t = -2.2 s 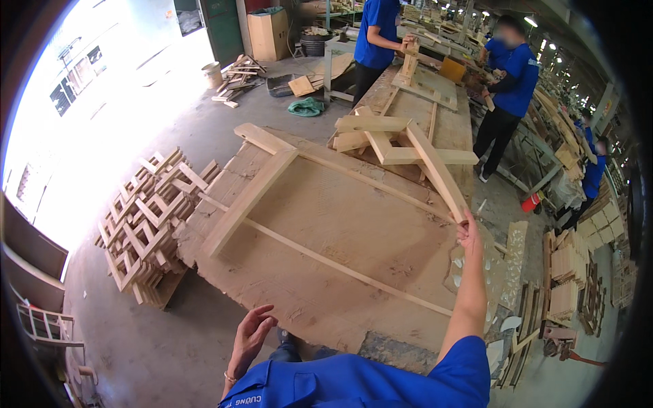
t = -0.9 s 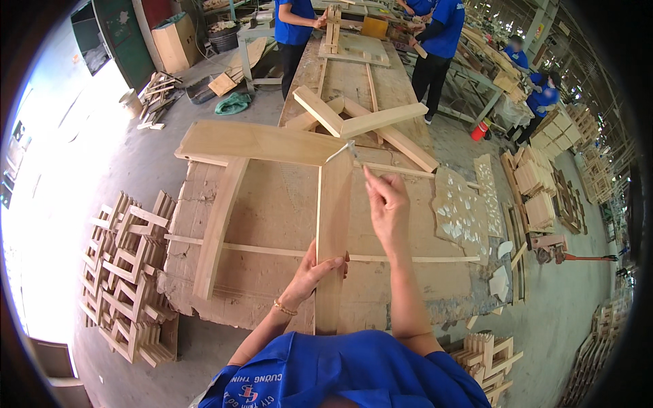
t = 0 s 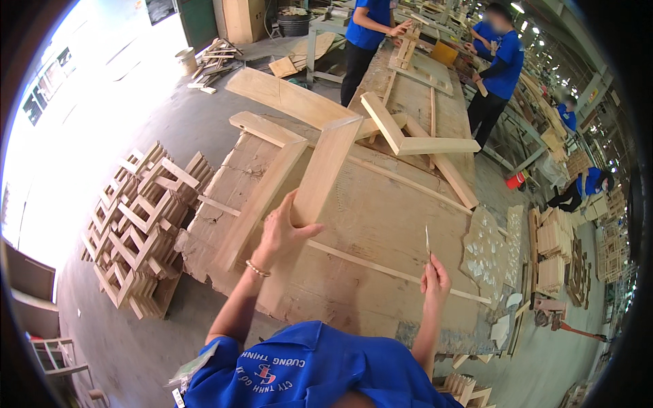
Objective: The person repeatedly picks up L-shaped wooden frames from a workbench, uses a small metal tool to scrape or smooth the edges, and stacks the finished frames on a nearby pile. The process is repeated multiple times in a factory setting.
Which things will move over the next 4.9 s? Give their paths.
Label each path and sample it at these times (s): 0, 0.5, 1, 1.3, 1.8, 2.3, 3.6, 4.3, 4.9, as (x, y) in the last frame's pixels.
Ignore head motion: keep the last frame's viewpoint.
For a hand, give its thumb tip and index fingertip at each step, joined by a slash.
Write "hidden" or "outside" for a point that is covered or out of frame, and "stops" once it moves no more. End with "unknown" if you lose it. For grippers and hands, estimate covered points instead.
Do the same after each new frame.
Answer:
L-shaped wooden frame: (338, 132) (274, 129) (291, 142) (284, 118) (251, 219) (237, 197) (241, 191) stops
L-shaped wooden frame: (401, 145) (401, 145) (401, 145) (401, 145) (401, 145) (401, 145) (424, 204) (486, 269) outside
small metal scraping tool: (428, 245) (399, 197) (319, 169) (397, 210) (432, 242) (428, 250) (471, 200) (501, 312) outside
left hand: (317, 223)/(298, 196) (216, 246)/(271, 216) (227, 254)/(289, 234) (252, 273)/(259, 207) (197, 182)/(218, 172) (243, 148)/(256, 140) (322, 196)/(340, 160) (414, 298)/(418, 295) outside
right hand: (429, 264)/(430, 254) (403, 221)/(402, 207) (351, 203)/(344, 186) (403, 236)/(404, 225) (431, 258)/(429, 250) (427, 264)/(426, 258) (443, 195)/(443, 202) (489, 341)/(502, 328) outside

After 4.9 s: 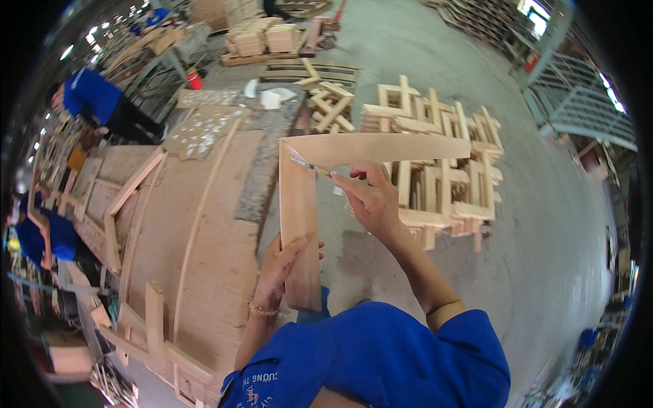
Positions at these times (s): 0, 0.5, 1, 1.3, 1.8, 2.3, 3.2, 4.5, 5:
L-shaped wooden frame: (299, 155) (436, 153) (492, 186) (508, 191) (538, 250) (524, 253) (513, 213) (508, 228) (501, 231)
small metal scraping tool: (317, 169) (510, 267) (524, 253) (544, 268) (543, 241) (529, 238) (526, 242) (517, 241) (517, 257)
left hand: (305, 240)/(309, 231) (406, 225)/(405, 220) (459, 205)/(454, 205) (484, 201)/(479, 202) (518, 234)/(533, 231) (500, 247)/(501, 234) (512, 205)/(514, 225) (508, 222)/(510, 239) (488, 208)/(500, 224)
right hand: (349, 188)/(338, 177) (500, 270)/(492, 273) (521, 249)/(517, 252) (538, 263)/(531, 267) (540, 240)/(533, 243) (526, 236)/(522, 239) (523, 238)/(519, 242) (515, 239)/(508, 241) (513, 257)/(510, 261)

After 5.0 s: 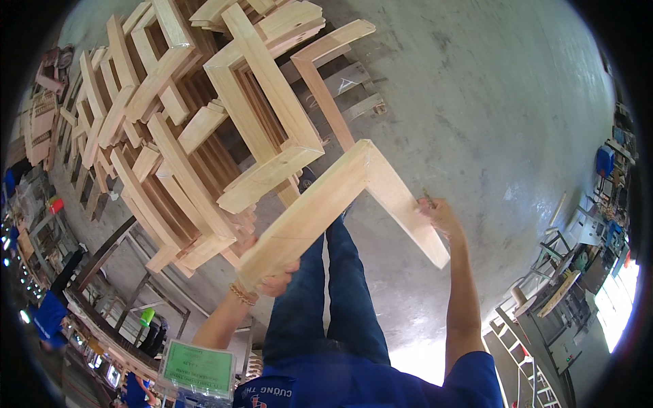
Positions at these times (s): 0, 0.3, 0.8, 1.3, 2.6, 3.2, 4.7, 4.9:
L-shaped wooden frame: (364, 163) (363, 166) (370, 156) (178, 280) (156, 384) (185, 401) (198, 403) (180, 396)
small metal scraping tool: (430, 199) (425, 213) (446, 242) hidden (144, 378) (175, 398) (186, 401) (176, 396)
left hand: (248, 229)/(287, 266) (261, 227)/(279, 244) (255, 310)/(265, 319) (304, 352)/(308, 347) (275, 372)/(277, 367) (288, 380)/(290, 378) (271, 407)/(273, 405) outside
right hand: (413, 212)/(415, 208) (409, 238)/(405, 230) (426, 263)/(424, 251) (279, 312)/(272, 293) (155, 381)/(153, 370) (185, 401)/(182, 390) (197, 405)/(196, 396) (187, 399)/(184, 391)

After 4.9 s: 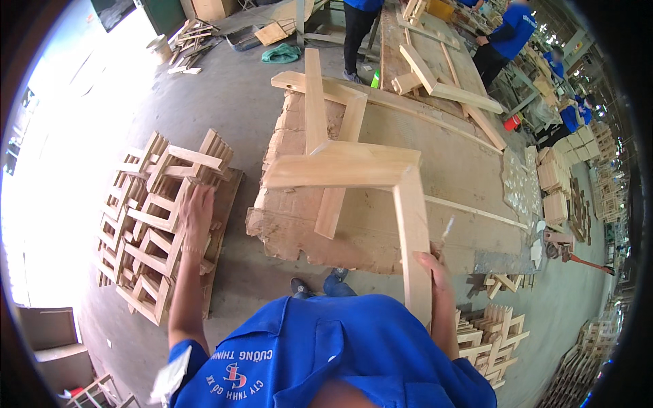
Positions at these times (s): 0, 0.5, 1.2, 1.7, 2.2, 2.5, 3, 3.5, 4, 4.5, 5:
L-shaped wooden frame: (319, 146) (319, 146) (317, 158) (308, 131) (325, 119) (271, 66) (195, 113) (258, 66) (347, 168) (327, 161) (292, 159)
L-shaped wooden frame: (406, 170) (500, 217) (505, 219) (496, 193) (487, 187) (490, 187) (483, 172) (486, 186) (496, 203) (481, 174) (382, 92)
small metal scraping tool: (443, 241) hidden hidden (493, 254) (490, 246) (491, 247) (491, 246) (491, 244) (485, 241) (480, 238) (412, 131)
left hand: (212, 192)/(209, 190) (298, 120)/(323, 104) (299, 130)/(315, 122) (272, 169)/(264, 137) (296, 165)/(284, 136) (273, 163)/(263, 135) (190, 181)/(238, 156) (260, 154)/(275, 127) (306, 163)/(322, 147) (315, 138)/(325, 137) (268, 128)/(280, 108)
right hand: (423, 256)/(418, 240) (479, 285)/(471, 277) (485, 280)/(474, 274) (483, 254)/(471, 248) (479, 250)/(466, 245) (479, 252)/(466, 249) (476, 237)/(463, 235) (480, 246)/(467, 242) (483, 258)/(471, 253) (470, 233)/(459, 228) (394, 137)/(382, 140)

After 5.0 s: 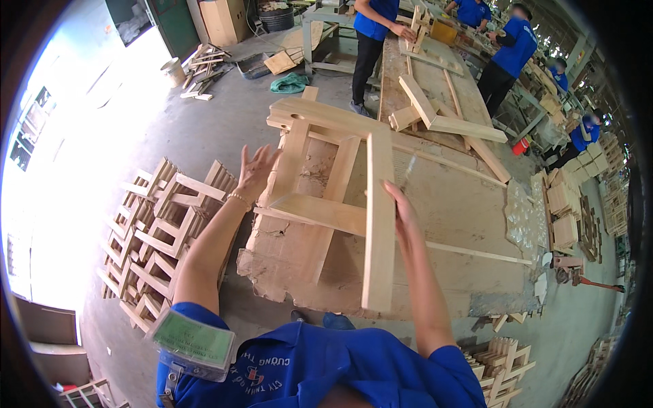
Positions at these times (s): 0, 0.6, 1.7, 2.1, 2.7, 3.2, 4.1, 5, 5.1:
L-shaped wooden frame: (379, 134) (345, 124) (345, 124) (345, 124) (345, 124) (345, 124) (345, 124) hidden hidden
L-shaped wooden frame: (433, 122) (433, 122) (433, 122) (420, 127) (446, 255) (407, 269) (416, 328) outside outside
small metal scraping tool: (407, 175) (377, 164) (475, 154) (457, 137) (492, 263) (438, 282) (430, 341) outside outside
left hand: (266, 169)/(278, 149) (229, 251)/(224, 236) (339, 245)/(344, 255) (340, 255)/(343, 263) (432, 190)/(434, 185) (417, 197)/(428, 194) (455, 273)/(471, 264) outside outside
right hand: (388, 182)/(377, 185) (363, 182)/(357, 180) (466, 149)/(459, 154) (454, 126)/(451, 135) (481, 255)/(476, 262) (446, 309)/(450, 294) (424, 370)/(433, 359) outside outside

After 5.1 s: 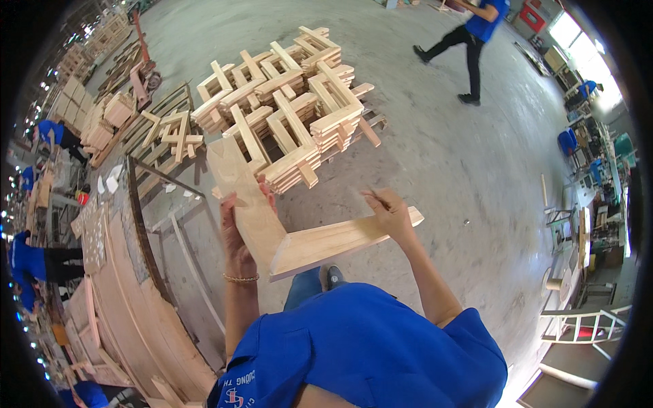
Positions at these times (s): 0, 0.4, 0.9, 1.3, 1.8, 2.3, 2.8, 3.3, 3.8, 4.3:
L-shaped wooden frame: (279, 254) (342, 179) (408, 164) (424, 128) (388, 127) (380, 130) (381, 128) (381, 126) hidden hidden
small metal scraping tool: (375, 197) (393, 160) (427, 120) (413, 105) (377, 110) (368, 112) (372, 110) (401, 143) hidden hidden
left hand: (229, 195)/(261, 178) (308, 133)/(310, 109) (354, 168)/(357, 150) (308, 180)/(305, 187) (325, 196)/(324, 205) (310, 198)/(308, 207) (302, 194)/(298, 205) (309, 187)/(305, 198) (355, 216)/(353, 224) (343, 292)/(344, 287)
right hand: (370, 198)/(368, 195) (383, 155)/(375, 173) (410, 126)/(418, 131) (409, 109)/(416, 107) (375, 114)/(380, 111) (365, 116)/(371, 113) (365, 114)/(372, 110) (401, 142)/(406, 150) (385, 138)/(387, 142) (306, 158)/(310, 162)

